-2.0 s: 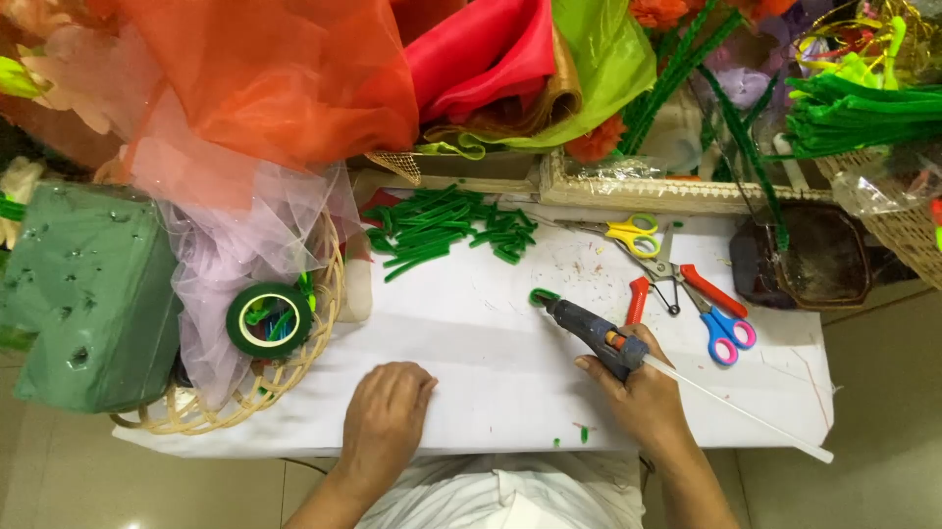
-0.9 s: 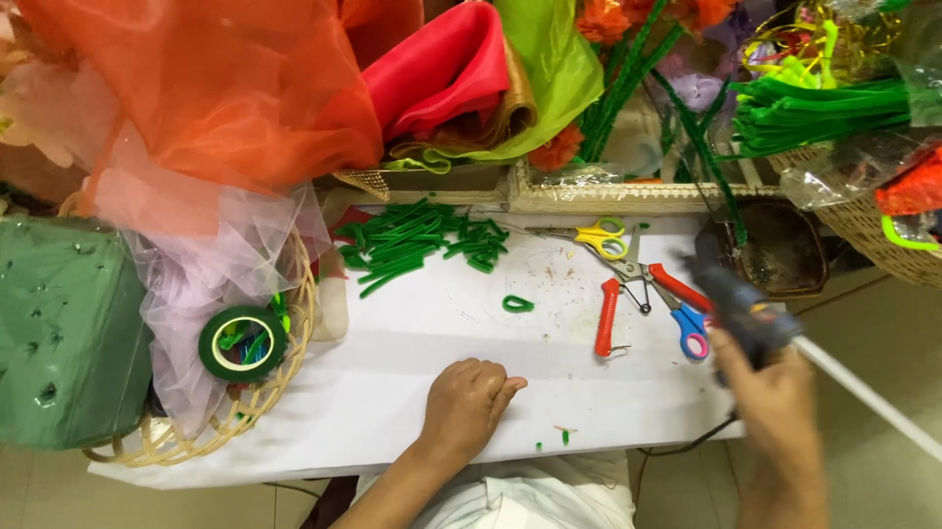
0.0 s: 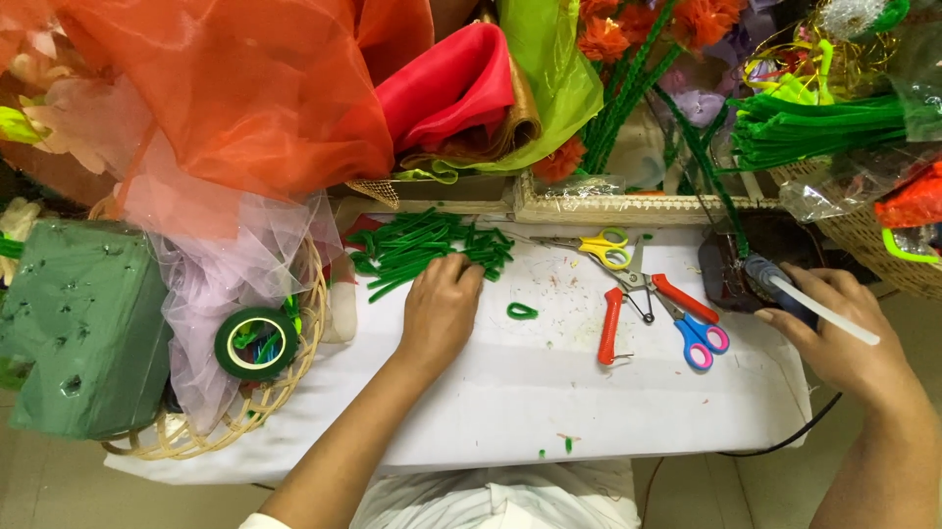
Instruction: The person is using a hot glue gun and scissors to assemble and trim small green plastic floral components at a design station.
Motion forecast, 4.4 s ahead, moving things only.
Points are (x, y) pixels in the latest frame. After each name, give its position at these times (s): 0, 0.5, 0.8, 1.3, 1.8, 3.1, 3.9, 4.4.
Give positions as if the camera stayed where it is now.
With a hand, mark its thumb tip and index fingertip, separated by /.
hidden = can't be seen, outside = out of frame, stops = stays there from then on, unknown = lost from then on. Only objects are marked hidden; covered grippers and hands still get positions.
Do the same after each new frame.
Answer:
short green pipe-cleaner piece: hidden (484, 281) (506, 316) (517, 311) (521, 309) hidden hidden hidden
left hand: (465, 284)/(473, 278) (459, 291)/(468, 287) (495, 321)/(502, 316) (507, 319)/(514, 303) (513, 347)/(518, 319) (499, 313)/(519, 273) (508, 313)/(524, 287) (508, 313)/(525, 287)
right hand: (765, 317)/(786, 267) (776, 372)/(782, 367) (541, 338)/(536, 323) (540, 314)/(538, 316) (543, 310)/(543, 302) (534, 310)/(536, 291) (534, 302)/(531, 303) (550, 316)/(536, 308)

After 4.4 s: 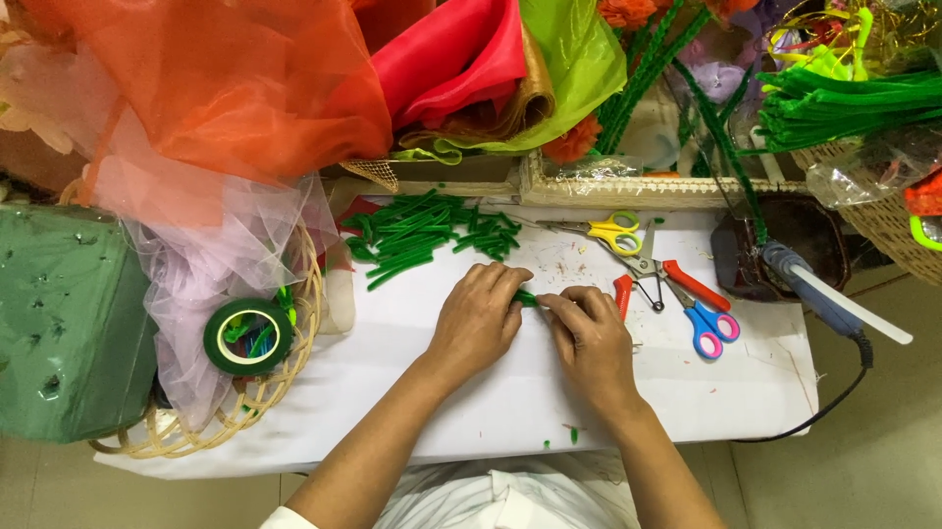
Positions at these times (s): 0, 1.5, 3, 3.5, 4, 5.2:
yellow-handled scissors: (595, 229) (610, 228) (586, 275) (577, 279) (585, 277) (610, 278)
left hand: (512, 304)/(530, 278) (519, 307)/(527, 281) (520, 299)/(526, 297) stops
right hand: (556, 308)/(541, 299) (619, 242)/(611, 228) (568, 274)/(579, 273) (562, 279)/(574, 278) (576, 279)/(588, 277) (596, 277)/(610, 274)

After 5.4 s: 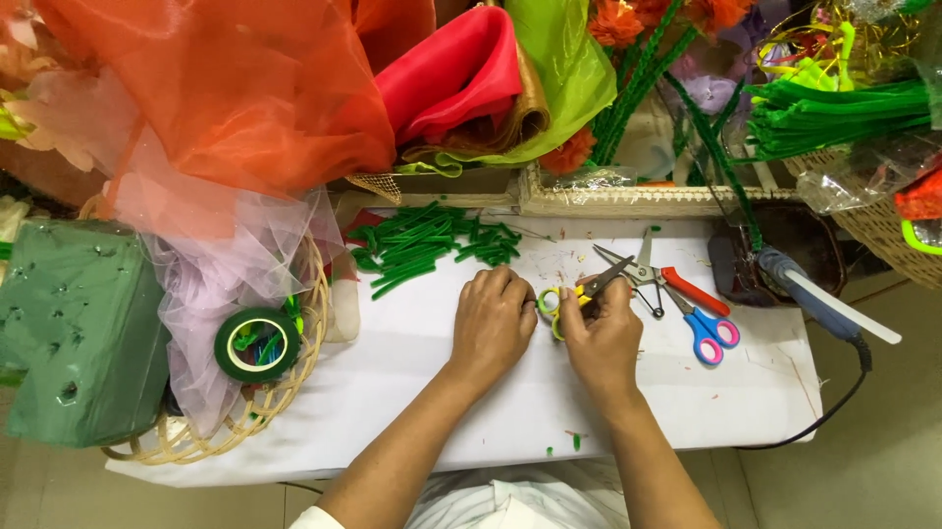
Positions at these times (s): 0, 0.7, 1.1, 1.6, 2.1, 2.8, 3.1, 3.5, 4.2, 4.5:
yellow-handled scissors: (580, 295) (580, 280) (570, 292) (587, 283) (585, 283) (572, 281) (575, 289) (595, 280) (585, 298) (576, 309)
left hand: (526, 306)/(527, 305) (528, 306)/(526, 306) (526, 307)/(526, 307) (528, 307)/(526, 307) (527, 307)/(526, 307) (528, 307)/(526, 307) (528, 307)/(527, 306) (526, 305)/(530, 302) (514, 304)/(507, 305) (525, 311)/(518, 302)
right hand: (568, 295)/(585, 292) (565, 283)/(581, 279) (557, 290)/(570, 289) (564, 282)/(576, 280) (563, 282)/(575, 279) (550, 283)/(563, 278) (561, 287)/(573, 284) (583, 280)/(589, 278) (571, 300)/(574, 294) (562, 309)/(565, 302)

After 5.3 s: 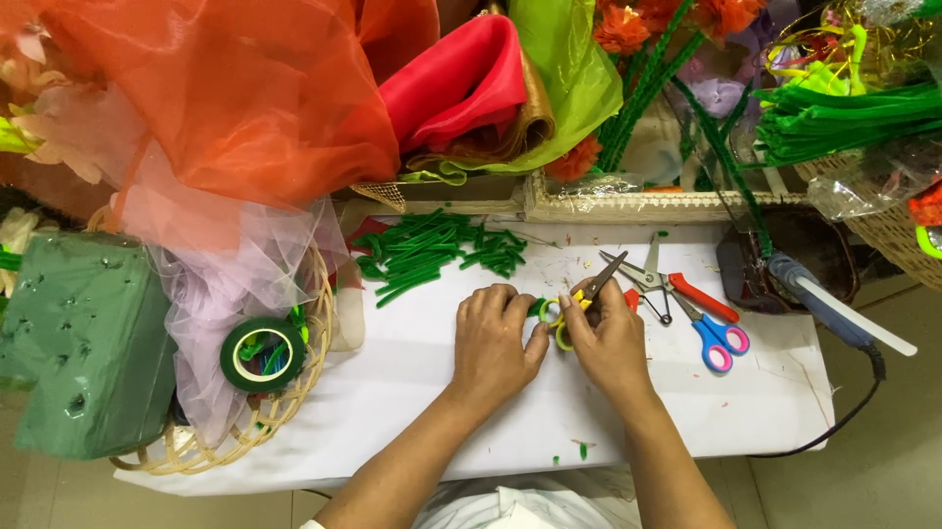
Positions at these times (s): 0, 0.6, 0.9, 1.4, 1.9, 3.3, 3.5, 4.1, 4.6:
yellow-handled scissors: (580, 298) (582, 289) (573, 291) (578, 298) (579, 300) (579, 296) (601, 275) (570, 299) (583, 327)
green pipe-cleaner leaf loop: (536, 307) (543, 311) (543, 312) (544, 312) (543, 311) (543, 312) (539, 307) (516, 276) (526, 273)
left hand: (540, 326)/(532, 307) (528, 319)/(530, 320) (530, 319)/(531, 319) (531, 320)/(532, 321) (529, 319)/(532, 320) (530, 315)/(531, 318) (527, 312)/(526, 311) (507, 283)/(509, 270) (518, 272)/(514, 253)
right hand: (566, 300)/(575, 295) (569, 289)/(579, 288) (558, 294)/(569, 292) (565, 295)/(572, 294) (567, 295)/(574, 293) (562, 290)/(569, 289) (583, 277)/(586, 277) (566, 305)/(577, 290) (528, 270)/(520, 262)

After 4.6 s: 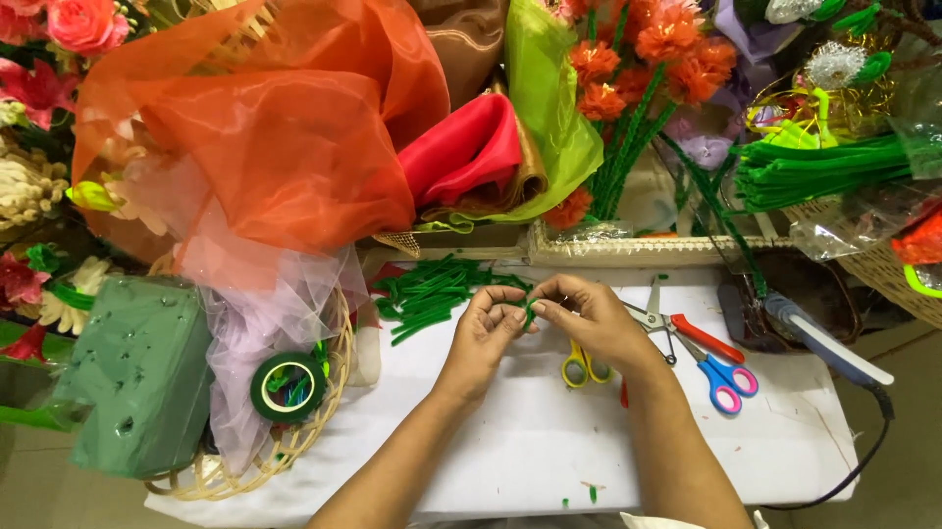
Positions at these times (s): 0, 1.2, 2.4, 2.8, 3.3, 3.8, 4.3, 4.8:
green pipe-cleaner leaf loop: (530, 312) (530, 309) (535, 326) (540, 329) (523, 310) (522, 312) (524, 308) (521, 315)
left hand: (523, 311)/(520, 294) (521, 316)/(523, 323) (524, 326)/(526, 341) (529, 331)/(533, 346) (516, 310)/(521, 328) stops
right hand: (530, 309)/(524, 302) (537, 301)/(535, 306) (540, 304)/(536, 318) (541, 301)/(539, 319) (531, 306)/(516, 279) (532, 303)/(517, 293) (538, 297)/(521, 284) (522, 308)/(509, 284)

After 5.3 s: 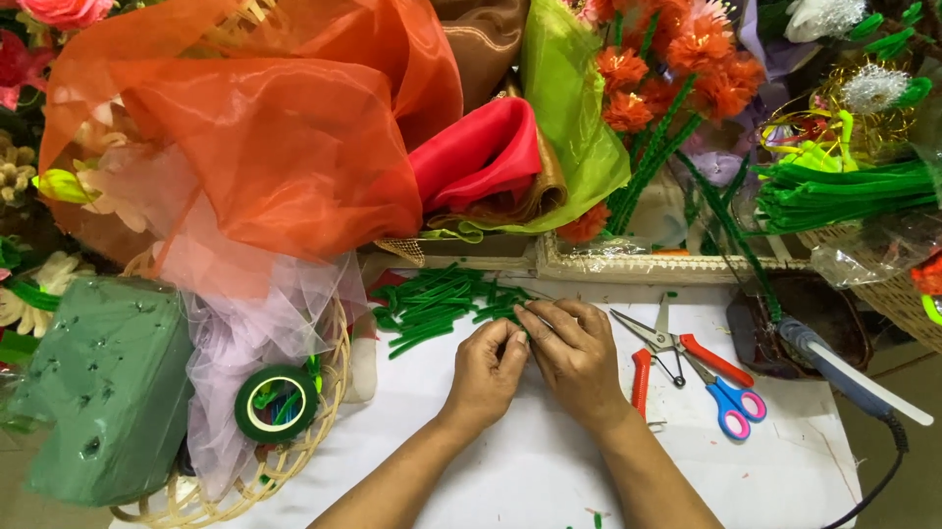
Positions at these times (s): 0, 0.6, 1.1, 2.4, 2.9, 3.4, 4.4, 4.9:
green pipe-cleaner leaf loop: (524, 335) (527, 332) (529, 330) (540, 329) (539, 339) (537, 338) (408, 296) hidden
left hand: (521, 335)/(522, 356) (524, 334)/(516, 348) (522, 334)/(520, 348) (530, 336)/(537, 348) (533, 341)/(537, 351) (526, 340)/(526, 344) (405, 307)/(400, 313) (414, 327)/(403, 291)
right hand: (524, 329)/(515, 313) (526, 324)/(518, 311) (529, 323)/(523, 299) (545, 326)/(534, 314) (540, 333)/(543, 334) (535, 340)/(534, 328) (548, 313)/(541, 302) (570, 313)/(566, 308)

